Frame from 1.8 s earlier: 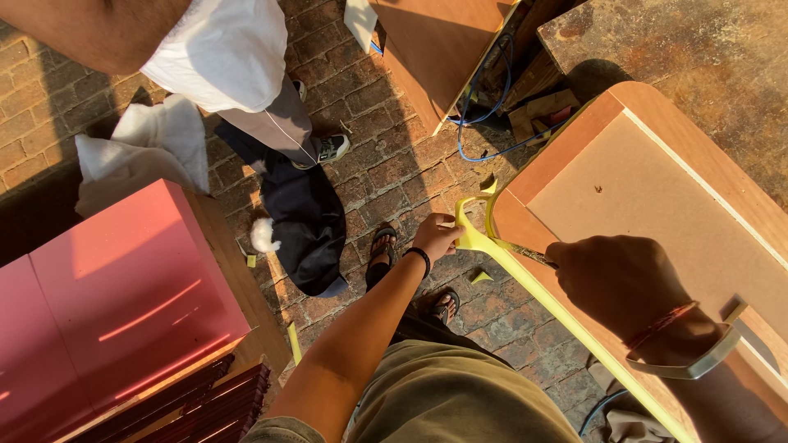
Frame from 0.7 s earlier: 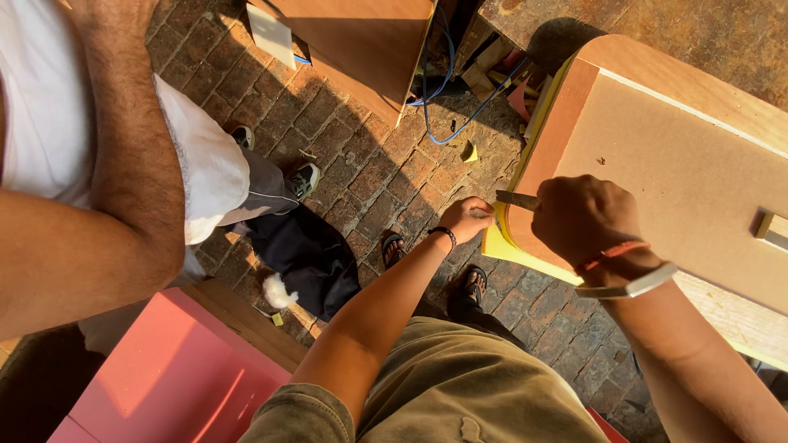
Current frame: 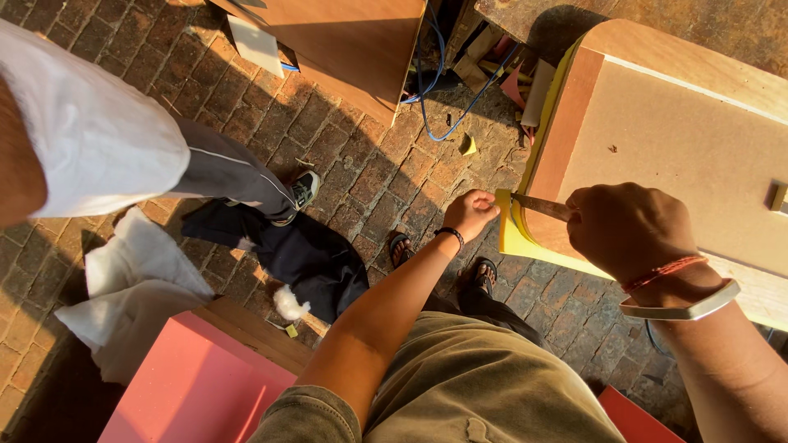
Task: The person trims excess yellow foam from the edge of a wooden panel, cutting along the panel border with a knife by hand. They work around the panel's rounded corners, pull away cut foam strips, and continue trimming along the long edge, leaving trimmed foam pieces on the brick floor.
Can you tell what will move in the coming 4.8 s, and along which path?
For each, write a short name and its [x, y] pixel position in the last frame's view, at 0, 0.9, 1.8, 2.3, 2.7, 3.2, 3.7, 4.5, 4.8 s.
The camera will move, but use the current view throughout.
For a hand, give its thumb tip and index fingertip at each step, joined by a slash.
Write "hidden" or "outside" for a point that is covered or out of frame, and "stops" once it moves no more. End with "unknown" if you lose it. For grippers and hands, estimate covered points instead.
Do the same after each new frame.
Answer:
long dark knife blade: [542, 207] [531, 209] [568, 244] [614, 228] [617, 138] [576, 178] hidden hidden hidden
long yellow foam strip: [554, 258] [554, 258] [554, 258] [607, 284] [608, 192] [565, 162] [582, 170] [678, 224] [678, 224]
small yellow foam wedge: [502, 198] [513, 209] [549, 102] [575, 26] stops
left hand: [500, 209]/[492, 197] [508, 204]/[509, 199] [485, 198]/[480, 192] [496, 222]/[490, 220] [462, 122]/[455, 121] [454, 129]/[445, 129] [461, 133]/[452, 135] [474, 166]/[469, 165] [489, 176]/[482, 175]
right hand: [572, 206]/[570, 215] [558, 217]/[568, 229] [599, 265]/[595, 250] [656, 295]/[646, 290] [635, 229]/[627, 220] [591, 190]/[584, 171] [603, 193]/[582, 170] [701, 260]/[685, 232] [771, 291]/[748, 263]

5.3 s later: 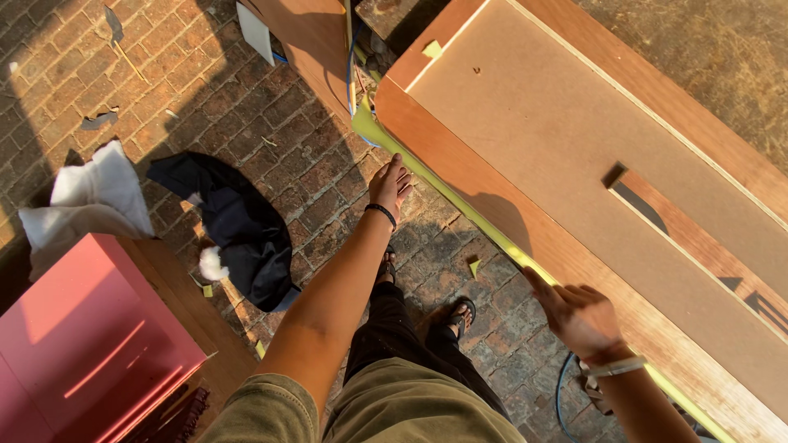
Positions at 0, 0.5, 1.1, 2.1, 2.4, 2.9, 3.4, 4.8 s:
long dark knife blade: [492, 234] [468, 209] hidden hidden hidden hidden hidden hidden
long yellow foam strip: [499, 237] [457, 203] [443, 194] [458, 214] [465, 221] [478, 234] [488, 243] [515, 277]
left hand: [398, 154]/[401, 157] [397, 155]/[403, 156] [391, 164]/[401, 167] [430, 184]/[427, 188] [431, 188]/[429, 192] [442, 198]/[440, 197] [443, 198]/[442, 197] [445, 212]/[444, 211]
right hand: [547, 306]/[534, 273] [514, 259]/[499, 226] [487, 224]/[471, 201] [501, 236]/[477, 212] [505, 240]/[483, 219] [519, 258]/[500, 237] [529, 264]/[506, 244] [586, 348]/[581, 330]

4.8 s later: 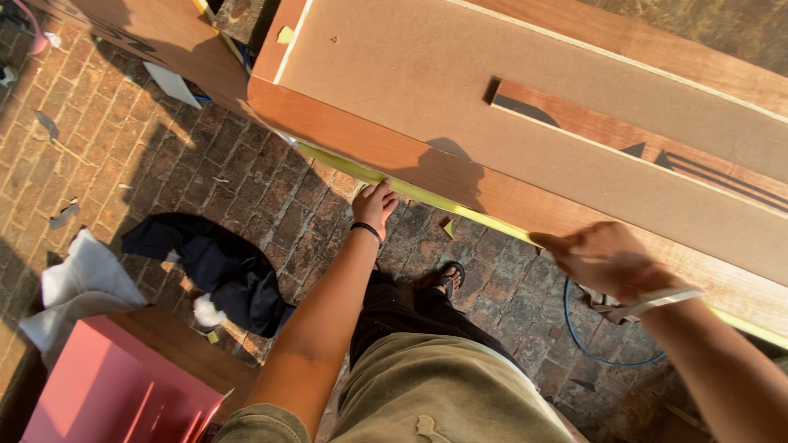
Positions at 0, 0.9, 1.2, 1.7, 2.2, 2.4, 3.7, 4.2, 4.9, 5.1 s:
long dark knife blade: hidden [739, 216] [677, 210] [630, 210] [504, 188] [457, 176] hidden hidden hidden [691, 317]
long yellow foam strip: [474, 217] [596, 282] [615, 292] [575, 297] [464, 193] [464, 193] [487, 212] [568, 264] stops
left hand: [386, 178]/[388, 178] [498, 235]/[495, 226] [536, 246]/[524, 233] [476, 217]/[475, 217] [452, 178]/[455, 181] [412, 162]/[414, 162] [418, 158]/[422, 161] [510, 235]/[520, 232] [531, 246]/[534, 242] [520, 231]/[527, 226]
right hand: [548, 256]/[543, 242] [726, 294]/[732, 292] [704, 281]/[712, 270] [664, 279]/[664, 277] [559, 251]/[559, 240] [513, 222]/[510, 208] [566, 271]/[547, 239] [651, 324]/[626, 293] outside/[756, 393] [752, 400]/[760, 365]

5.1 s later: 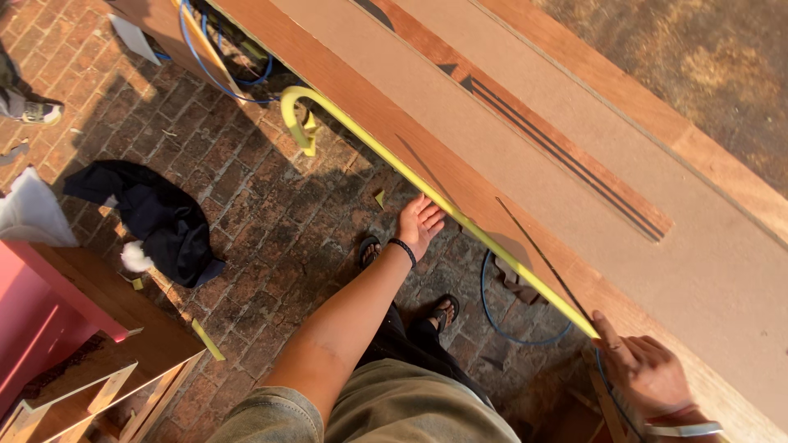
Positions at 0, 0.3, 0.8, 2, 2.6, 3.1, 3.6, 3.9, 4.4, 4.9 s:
long dark knife blade: [548, 265] [410, 157] [380, 136] hidden hidden hidden hidden hidden hidden hidden
long yellow foam strip: [474, 229] [474, 229] [389, 155] [394, 170] [405, 180] [406, 180] [422, 193] [445, 215] [462, 229] [475, 241]
left hand: [422, 189]/[437, 193] [392, 163]/[401, 164] [315, 90]/[328, 94] [343, 123]/[345, 125] [379, 156]/[377, 150] [377, 154]/[368, 145] [397, 169]/[392, 156] [403, 179]/[393, 166] [426, 201]/[414, 189] [432, 207]/[427, 193]
right hand: [591, 341]/[591, 302] [466, 219]/[461, 193] [400, 151]/[391, 134] [415, 181]/[415, 167] [418, 182]/[412, 167] [429, 198]/[444, 205] [460, 215]/[461, 206] [507, 254]/[493, 232] [529, 268]/[517, 253] [555, 299]/[538, 275]

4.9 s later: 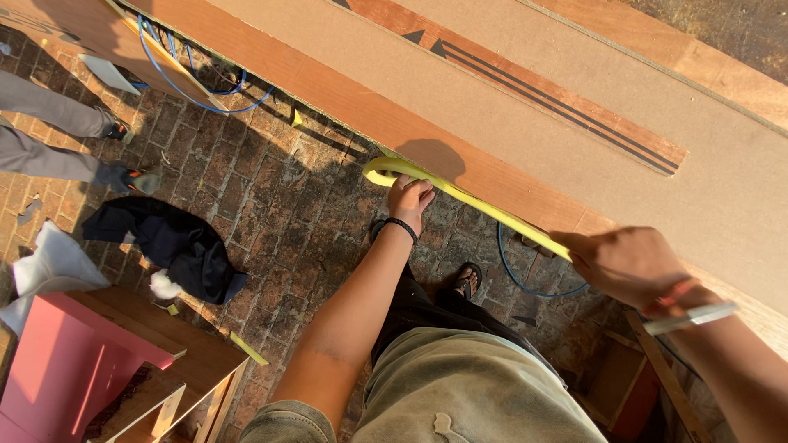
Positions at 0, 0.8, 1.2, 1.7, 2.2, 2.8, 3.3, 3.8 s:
long dark knife blade: hidden hidden [639, 242] [588, 195] [544, 153] [560, 199] [559, 228] [511, 268]
long wooden panel with rounded corners: [517, 92] [517, 92] [517, 92] [486, 69] [488, 41] [599, 167] [536, 150] [536, 150]
long yellow foam strip: [480, 206] [506, 223] [540, 241] [479, 194] [437, 164] [512, 251] [485, 238] [460, 207]
left hand: [428, 181]/[421, 167] [448, 189]/[442, 177] [448, 170]/[442, 166] [453, 150]/[457, 151] [423, 121]/[418, 129] [463, 210]/[463, 198] [435, 181]/[442, 181] [429, 178]/[429, 179]
right hand: [569, 251]/[548, 230] [606, 275]/[577, 250] [713, 299]/[716, 276] unknown

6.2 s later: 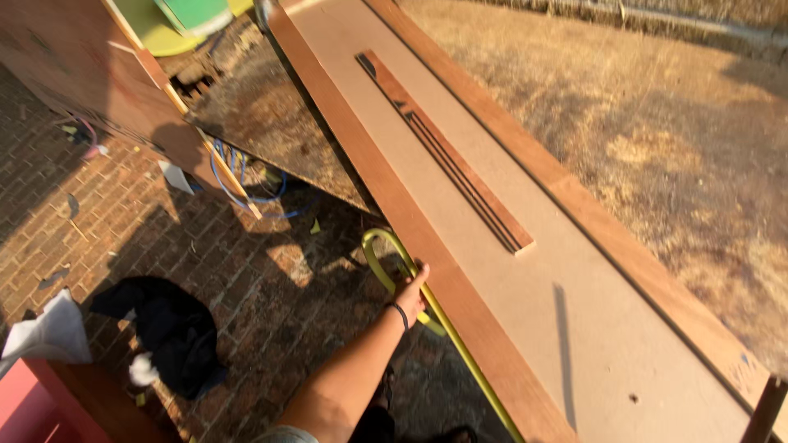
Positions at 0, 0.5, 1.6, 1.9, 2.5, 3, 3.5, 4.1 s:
long dark knife blade: [768, 409] [476, 357] hidden hidden outside [468, 360] [441, 311] hidden
long wooden panel with rounded corners: [474, 197] [554, 292] stops
long yellow foam strip: [437, 310] [440, 308] [440, 308] [440, 308] [447, 328] [422, 278] [415, 268] [420, 277]
left hand: [427, 260]/[428, 265] [421, 294]/[433, 299] [435, 333]/[443, 334] [456, 358]/[463, 360] [464, 352]/[471, 350] [415, 269]/[424, 267] [406, 254]/[410, 251] [417, 279]/[416, 271]
right hand: [652, 417]/[668, 420] [490, 382]/[496, 371] outside outside outside [498, 402]/[485, 367] [469, 355]/[457, 319] [474, 375]/[470, 349]

